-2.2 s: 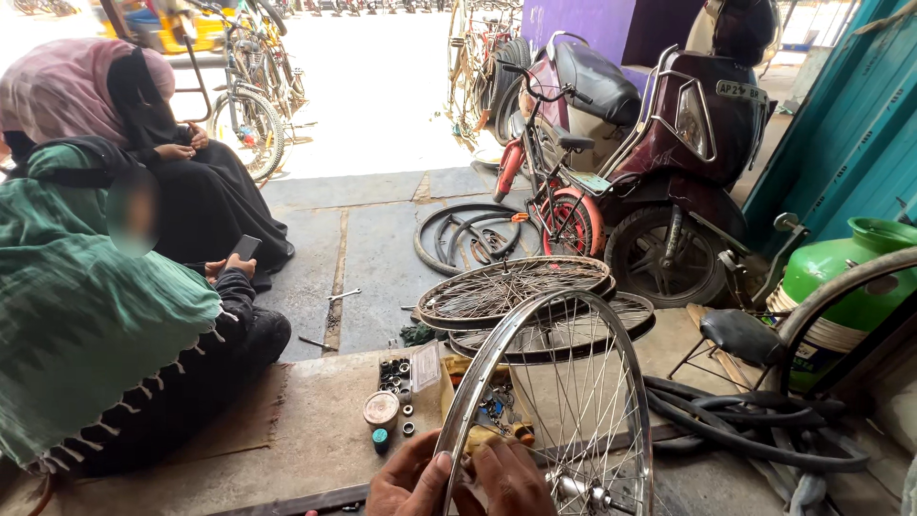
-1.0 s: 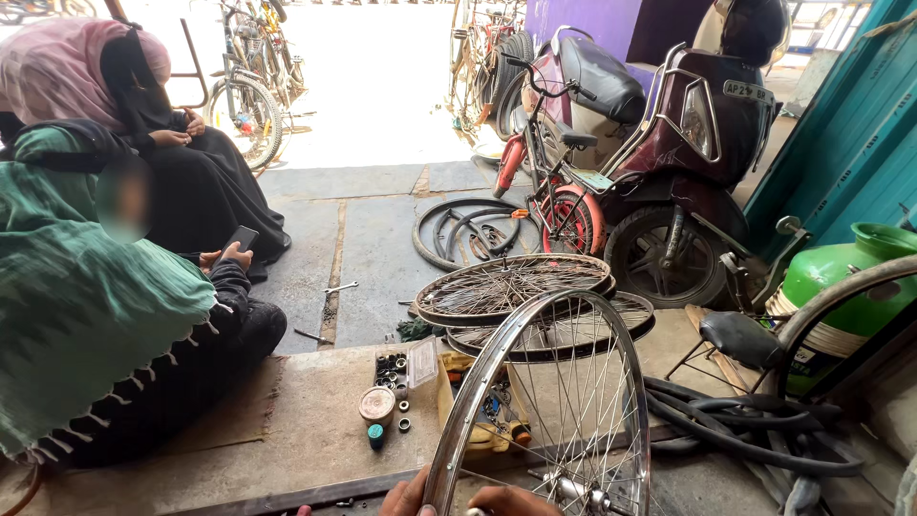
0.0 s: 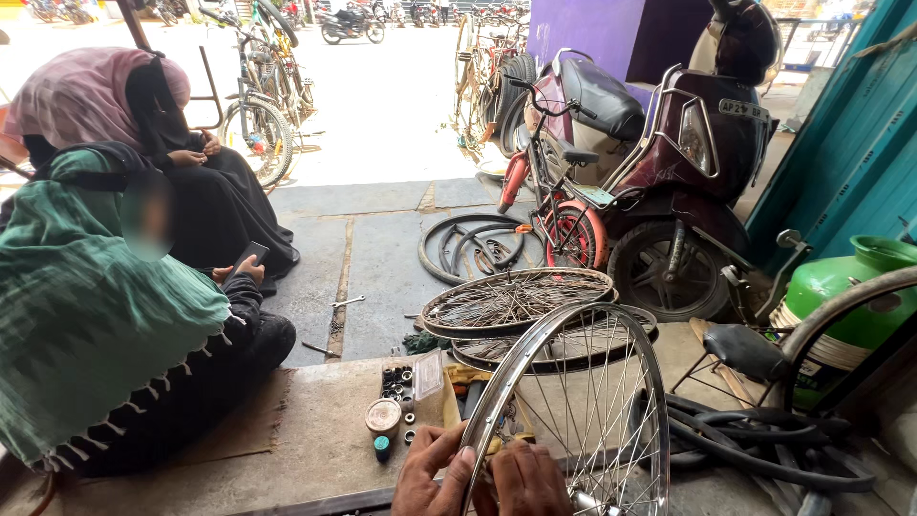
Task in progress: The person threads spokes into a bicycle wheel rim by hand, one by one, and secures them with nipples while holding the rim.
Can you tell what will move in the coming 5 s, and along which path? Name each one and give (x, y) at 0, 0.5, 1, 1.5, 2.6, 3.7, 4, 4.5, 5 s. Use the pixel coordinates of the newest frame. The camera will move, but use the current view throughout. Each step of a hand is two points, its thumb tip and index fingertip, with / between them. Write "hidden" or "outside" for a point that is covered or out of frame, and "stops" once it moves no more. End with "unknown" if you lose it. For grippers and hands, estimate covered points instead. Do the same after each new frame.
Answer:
chrome spoked bicycle wheel: (566, 430) (555, 432) (555, 433) (551, 433) (550, 429) stops
small metal spoke key: (478, 473) (479, 447) (510, 438) (473, 495) hidden hidden hidden hidden hidden
left hand: (471, 448)/(472, 421) (453, 455)/(455, 424) (440, 487)/(441, 460) (431, 496)/(429, 466) (434, 491)/(428, 462) (437, 490)/(435, 450) (447, 468)/(446, 433) stops
right hand: (473, 473)/(495, 464) (470, 492)/(467, 476) (504, 468)/(509, 447) (476, 505)/(480, 490) (453, 493)/(454, 482) (469, 504)/(464, 493) (472, 468)/(460, 457) (465, 458)/(454, 447) (454, 470)/(467, 459)

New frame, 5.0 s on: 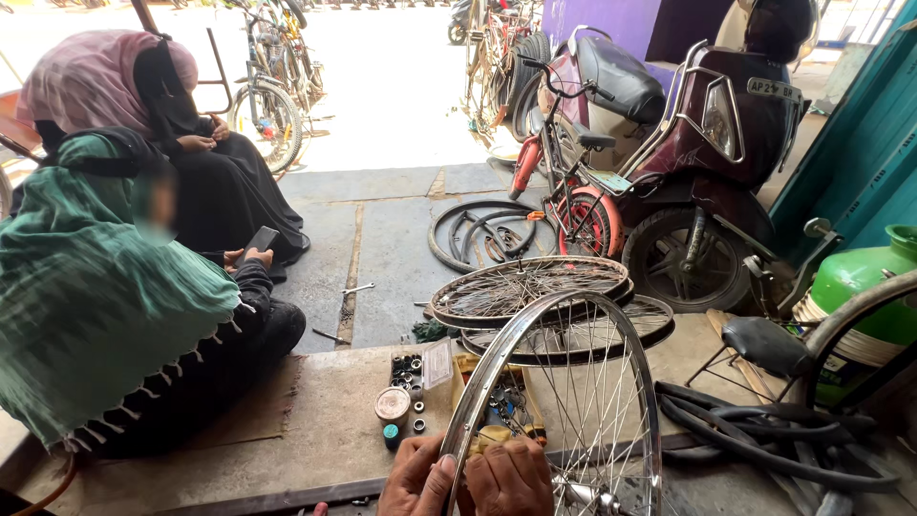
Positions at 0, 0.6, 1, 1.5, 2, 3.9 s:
chrome spoked bicycle wheel: (557, 423) (552, 428) (566, 423) (567, 428) (557, 425) (622, 432)
small metal spoke key: hidden (493, 484) (488, 481) (480, 476) (471, 471) hidden
left hand: (448, 459)/(453, 432) (445, 498)/(445, 465) (462, 486)/(463, 449) (459, 451)/(462, 417) (451, 462)/(452, 441) (537, 426)/(557, 434)
right hand: (457, 467)/(472, 456) (491, 496)/(494, 485) (479, 481)/(463, 473) (485, 473)/(479, 453) (475, 482)/(475, 470) outside/(795, 513)

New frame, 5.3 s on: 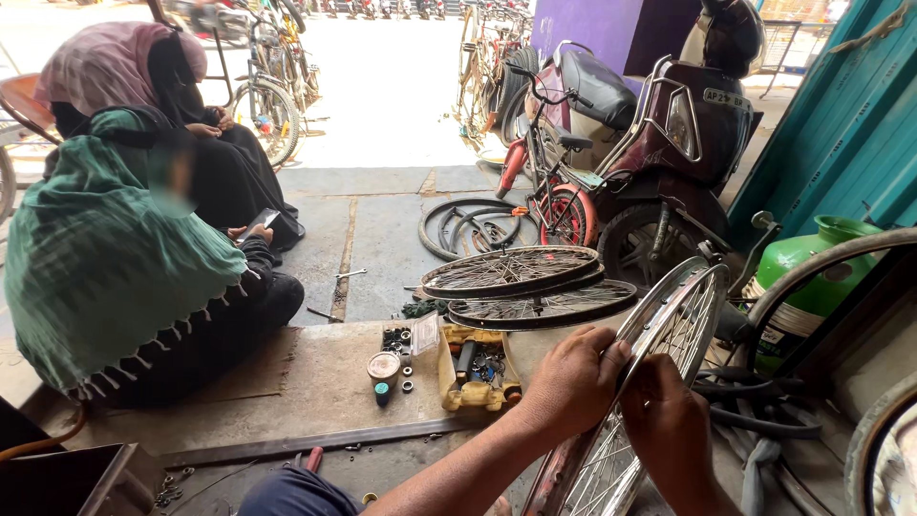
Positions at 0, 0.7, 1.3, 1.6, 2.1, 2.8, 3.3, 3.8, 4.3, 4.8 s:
chrome spoked bicycle wheel: (645, 394) (589, 358) (526, 318) (516, 320) (515, 321) (517, 339) (524, 335) (511, 328) (505, 325) (508, 335)
small metal spoke key: hidden hidden hidden hidden hidden hidden (466, 387) (467, 374) (469, 360) (470, 346)
left hand: (623, 342)/(612, 358) (526, 351)/(537, 344) (465, 318)/(476, 313) (452, 324)/(465, 317) (447, 326)/(456, 320) (431, 364)/(437, 347) (442, 366)/(448, 346) (459, 326)/(467, 311) (442, 327)/(451, 313) (435, 372)/(440, 354)
right hand: (626, 378)/(636, 373) (555, 384)/(545, 369) (485, 337)/(476, 332) (459, 355)/(472, 329) (456, 350)/(468, 347) (464, 349)/(466, 334) (475, 384)/(470, 377) (474, 333)/(469, 323) (453, 342)/(465, 339) (469, 352)/(476, 337)

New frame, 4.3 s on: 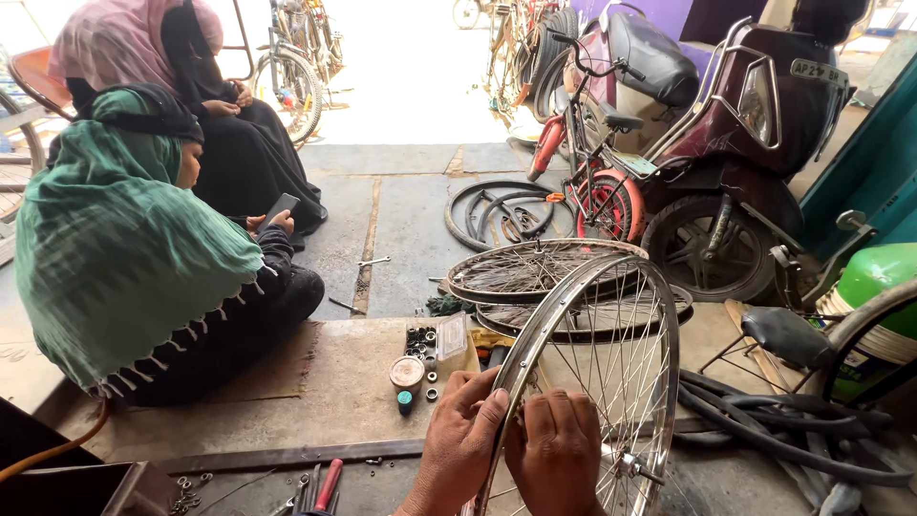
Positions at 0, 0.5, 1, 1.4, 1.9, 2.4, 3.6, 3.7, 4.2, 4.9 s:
small metal spoke key: (530, 428) (534, 412) (532, 453) (543, 433) hidden hidden (514, 445) (500, 450) stops
left hand: (501, 394)/(510, 369) (489, 448)/(492, 415) (498, 448)/(495, 417) (515, 426)/(522, 401) (499, 406)/(504, 383) (494, 406)/(497, 384) (469, 428)/(466, 393) (474, 429)/(472, 393) (483, 425)/(481, 390) (482, 429)/(483, 394)
right hand: (513, 410)/(530, 409) (533, 421)/(542, 402) (537, 461)/(542, 444) (543, 440)/(542, 419) (515, 432)/(520, 395) (502, 414)/(518, 400) (521, 454)/(517, 437) (511, 447)/(501, 435) (506, 468)/(499, 422) (496, 465)/(503, 434)

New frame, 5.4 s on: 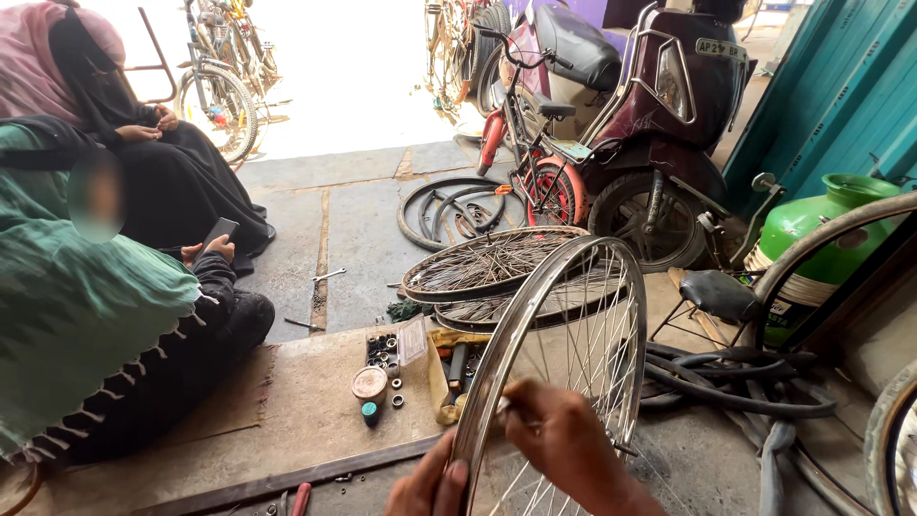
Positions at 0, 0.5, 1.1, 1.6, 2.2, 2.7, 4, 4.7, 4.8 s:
chrome spoked bicycle wheel: (552, 384) (541, 394) (526, 395) (521, 396) (517, 401) (514, 397) (533, 401) (528, 388) (527, 387)
small metal spoke key: (503, 407) hidden hidden hidden (448, 447) hidden hidden (460, 426) (460, 430)
left hand: (454, 449)/(457, 413) (449, 387)/(455, 362) (436, 397)/(441, 377) (423, 424)/(426, 391) (422, 438)/(423, 403) (413, 435)/(413, 402) (441, 478)/(433, 433) (438, 407)/(442, 378) (438, 408)/(442, 381)
right hand: (509, 412)/(508, 403) (475, 390)/(461, 391) (445, 403)/(464, 401) (459, 409)/(463, 394) (456, 449)/(449, 442) (430, 465)/(424, 448) (460, 487)/(456, 471) (440, 449)/(449, 418) (436, 438)/(459, 422)

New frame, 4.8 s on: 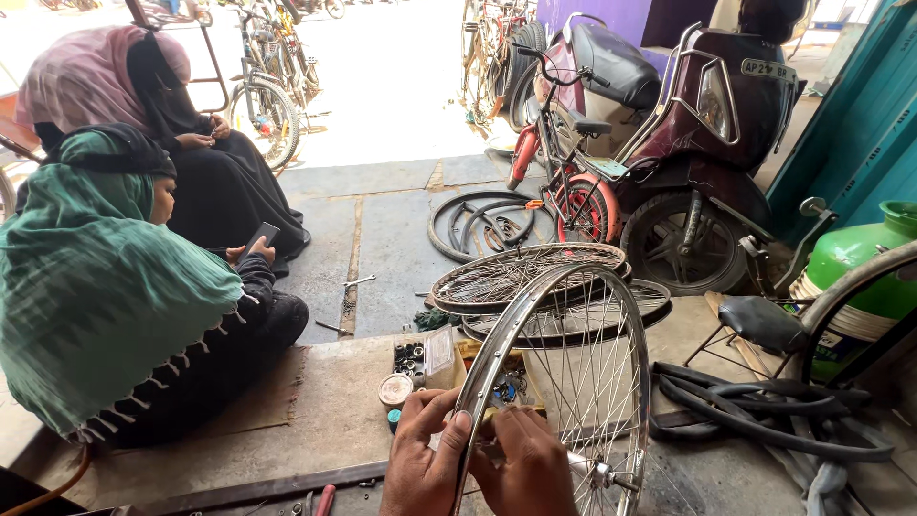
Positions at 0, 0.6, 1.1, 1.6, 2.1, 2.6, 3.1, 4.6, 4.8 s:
small metal spoke key: (485, 439) (482, 460) (479, 478) hidden hidden hidden (482, 481) hidden hidden
left hand: (465, 415)/(469, 389) (445, 474)/(440, 437) (455, 474)/(446, 433) (471, 416)/(473, 386) (459, 422)/(447, 393) (449, 424)/(455, 397) (437, 469)/(429, 434) (448, 459)/(443, 425) (444, 475)/(436, 444)
right hand: (461, 444)/(484, 431) (485, 436)/(488, 425) (490, 478)/(484, 464) (482, 426)/(500, 420) (479, 442)/(477, 425) (457, 451)/(469, 428) (485, 489)/(483, 471) (481, 443)/(483, 430) (485, 432)/(483, 413)

